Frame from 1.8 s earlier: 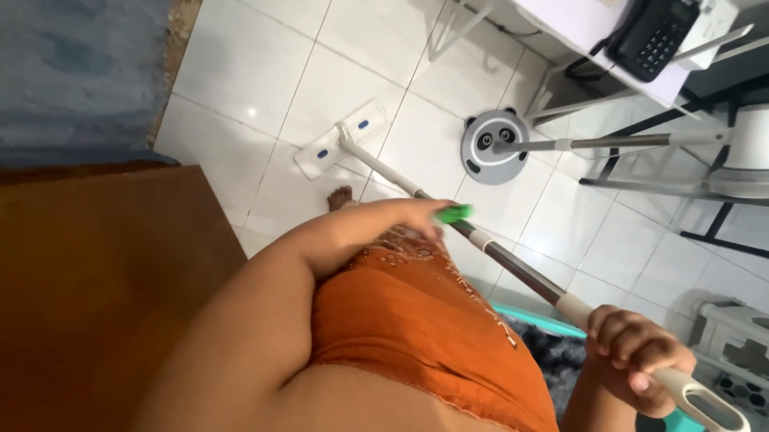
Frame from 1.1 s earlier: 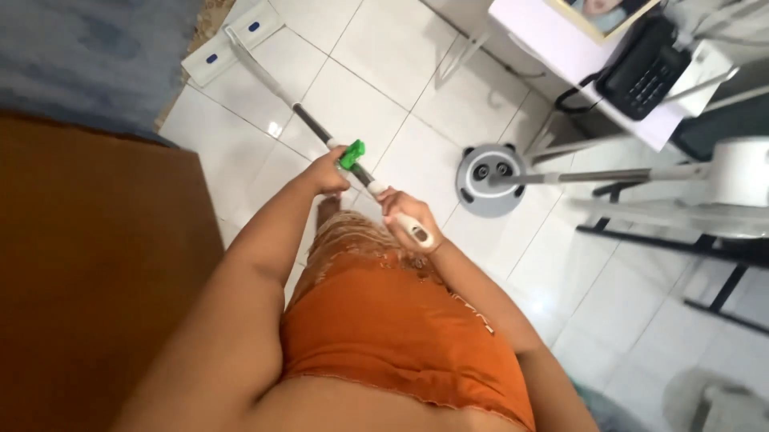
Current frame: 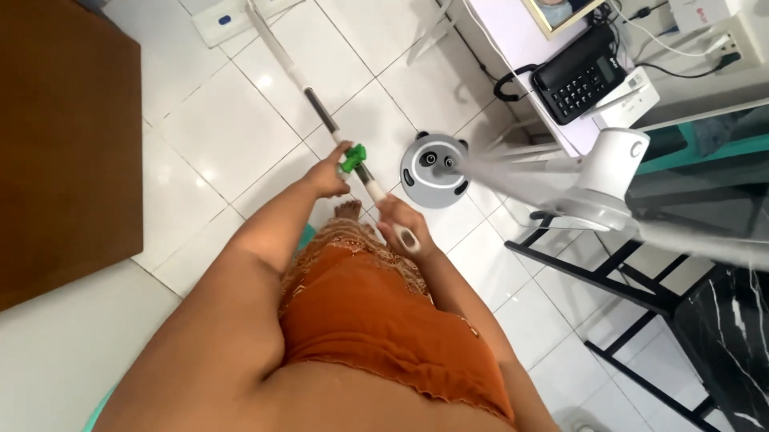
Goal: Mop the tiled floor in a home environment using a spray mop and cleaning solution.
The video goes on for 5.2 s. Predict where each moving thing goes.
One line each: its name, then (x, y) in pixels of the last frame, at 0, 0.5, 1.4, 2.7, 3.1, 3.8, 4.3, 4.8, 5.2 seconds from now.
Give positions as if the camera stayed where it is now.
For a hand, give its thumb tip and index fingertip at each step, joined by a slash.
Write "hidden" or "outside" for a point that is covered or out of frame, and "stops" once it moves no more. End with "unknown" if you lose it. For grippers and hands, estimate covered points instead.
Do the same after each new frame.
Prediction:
flat mop with white and steel handle: (335, 134) (446, 229) (494, 283) (345, 159) (371, 235) (370, 298) (303, 263) (292, 224) (301, 180)
spray bottle with green trigger: (351, 161) (454, 252) (475, 267) (307, 182) (347, 276) (328, 356) (273, 310) (268, 285) (285, 239)
standing fan with panda base: (535, 180) (535, 180) (535, 180) (535, 180) (535, 180) (501, 142) (460, 57) outside outside
left hand: (346, 190)/(350, 141) (433, 267)/(468, 247) (457, 288)/(488, 258) (347, 165)/(332, 157) (369, 248)/(354, 251) (375, 309)/(350, 318) (302, 273)/(275, 272) (299, 246)/(266, 252) (307, 193)/(276, 204)
right hand: (376, 225)/(382, 226) (547, 378)/(538, 379) (619, 410)/(611, 406) outside (718, 164)/(675, 138) (614, 147)/(583, 139) (595, 20)/outside outside outside

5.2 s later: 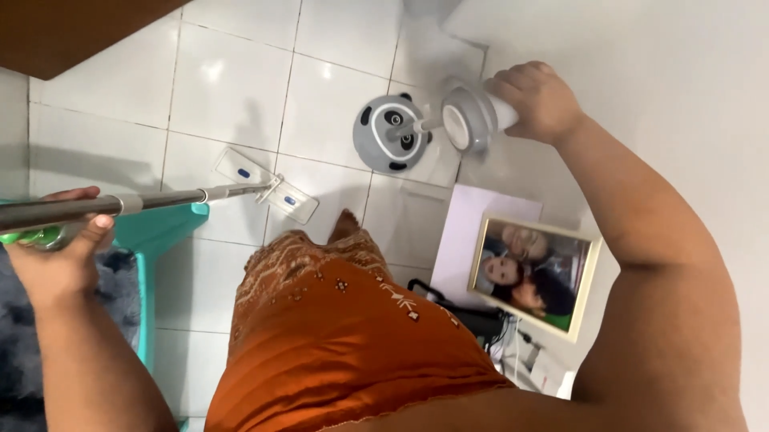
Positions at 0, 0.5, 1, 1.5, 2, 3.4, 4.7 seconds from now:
flat mop with white and steel handle: (126, 205) (165, 170) (171, 162) (189, 169) (223, 160) (263, 318) (173, 299)
spray bottle with green trigger: (36, 238) (84, 190) (96, 180) (114, 191) (193, 164) (114, 346) (49, 197)
standing fan with panda base: (433, 122) (462, 115) (461, 111) (450, 106) stops
left hand: (114, 219)/(75, 202) (157, 183)/(131, 164) (158, 178)/(137, 158) (180, 186)/(157, 169) (242, 169)/(228, 150) (138, 353)/(127, 340) (63, 195)/(49, 192)
right hand: (513, 130)/(488, 87) (555, 103)/(539, 57) (559, 107)/(533, 64) (569, 94)/(537, 50) unknown

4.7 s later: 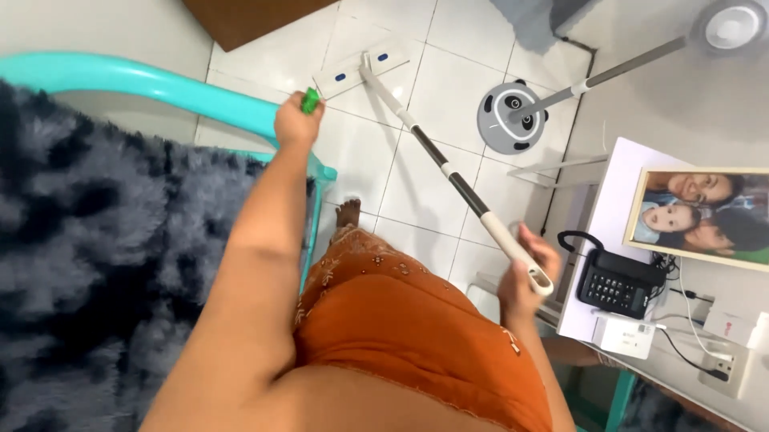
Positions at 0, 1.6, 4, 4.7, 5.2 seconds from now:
flat mop with white and steel handle: (447, 169) (404, 88) (523, 338) (484, 228) (392, 62)
spray bottle with green trigger: (309, 103) hidden (504, 264) (459, 224) (388, 195)
brown wooden door: (246, 18) hidden outside stops
right hand: (519, 258)/(532, 245) (533, 170)/(519, 176) outside unknown

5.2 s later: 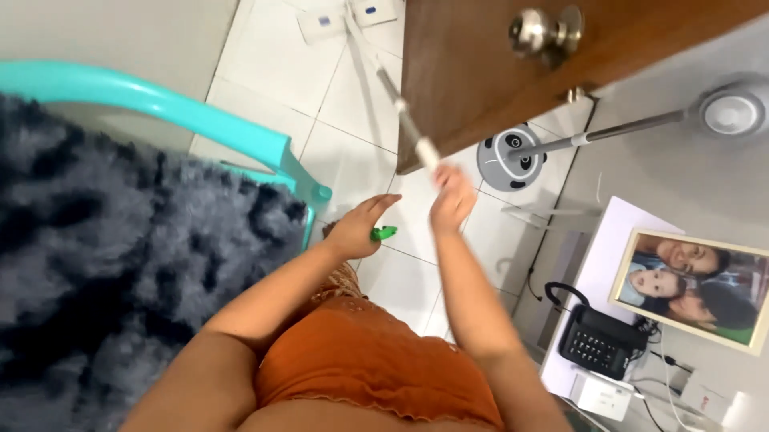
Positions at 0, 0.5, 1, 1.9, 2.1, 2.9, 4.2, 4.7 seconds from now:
flat mop with white and steel handle: (400, 106) (386, 68) (365, 42) (371, 85) (378, 117) (388, 125) (446, 196) (414, 118)
spray bottle with green trigger: (382, 234) (361, 165) (361, 152) (401, 148) (421, 179) (421, 187) (461, 262) (419, 167)
left hand: (381, 233)/(400, 196) (360, 172)/(377, 124) (359, 153)/(375, 103) (395, 143)/(411, 128) (416, 175)/(434, 160) (417, 183)/(434, 170) (455, 262)/(482, 252) (418, 170)/(430, 160)
right hand: (456, 181)/(444, 188) (464, 156)/(444, 162) (441, 116)/(425, 118) (456, 165)/(449, 183) (530, 191)/(528, 223) (507, 215)/(503, 241) (571, 356)/(563, 369) (447, 214)/(445, 228)

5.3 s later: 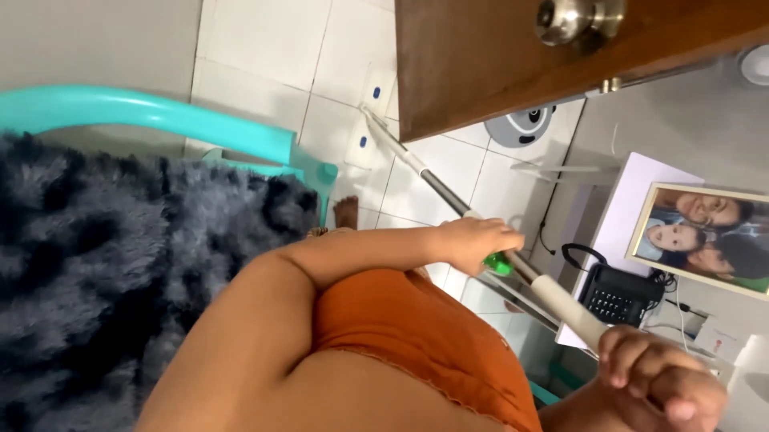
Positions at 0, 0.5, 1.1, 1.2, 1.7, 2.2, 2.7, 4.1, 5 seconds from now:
flat mop with white and steel handle: (471, 217) (385, 148) (373, 149) (413, 168) (337, 147) (429, 175) (512, 328) (556, 405) (460, 240)
spray bottle with green trigger: (496, 263) (426, 186) (413, 187) (448, 207) (369, 178) (449, 210) (531, 353) (446, 85) (142, 13)
brown wooden door: (529, 54) (529, 54) (529, 54) (529, 54) (529, 54) (529, 54) (529, 54) (466, 13) outside
left hand: (480, 269)/(508, 254) (412, 186)/(428, 176) (408, 189)/(415, 180) (440, 206)/(454, 190) (371, 178)/(378, 170) (447, 208)/(455, 197) (530, 352)/(545, 337) (429, 71)/(467, 42) (181, 37)/outside
right hand: (675, 404)/(651, 404) (576, 234)/(558, 252) (545, 237)/(541, 235) (596, 269)/(610, 261) (494, 203)/(479, 224) (553, 308)/(552, 315) outside outside (577, 350)/(584, 345)

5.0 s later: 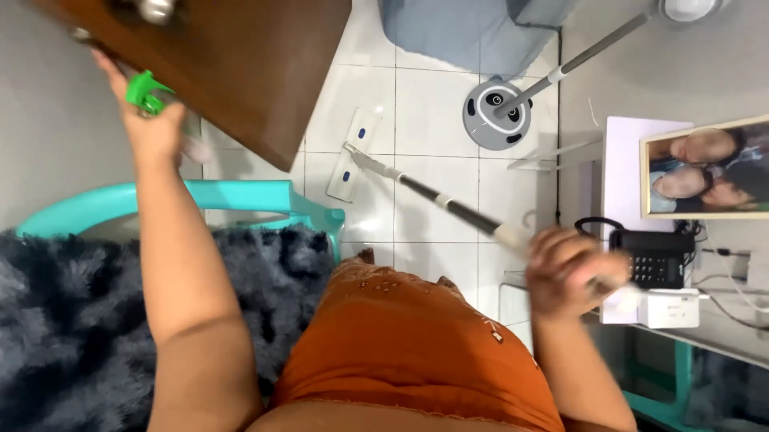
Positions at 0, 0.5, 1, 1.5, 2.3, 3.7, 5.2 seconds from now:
flat mop with white and steel handle: (442, 200) (424, 183) (384, 114) (497, 243) (493, 214) (611, 382) (581, 395)
spray bottle with green trigger: (149, 96) (432, 215) (389, 158) (486, 268) (472, 249) (585, 400) (529, 406)
brown wooden door: (234, 60) (211, 42) stops
left hand: (182, 107)/(100, 53) (433, 225)/(449, 194) (386, 168)/(385, 121) (470, 269)/(506, 252) (465, 259)/(484, 213) (570, 390)/(600, 396) (521, 394)/(542, 405)
right hand: (575, 266)/(584, 262) (517, 260)/(531, 258) (412, 184)/(417, 184) (576, 343)/(578, 335) (528, 302)/(530, 309) outside outside

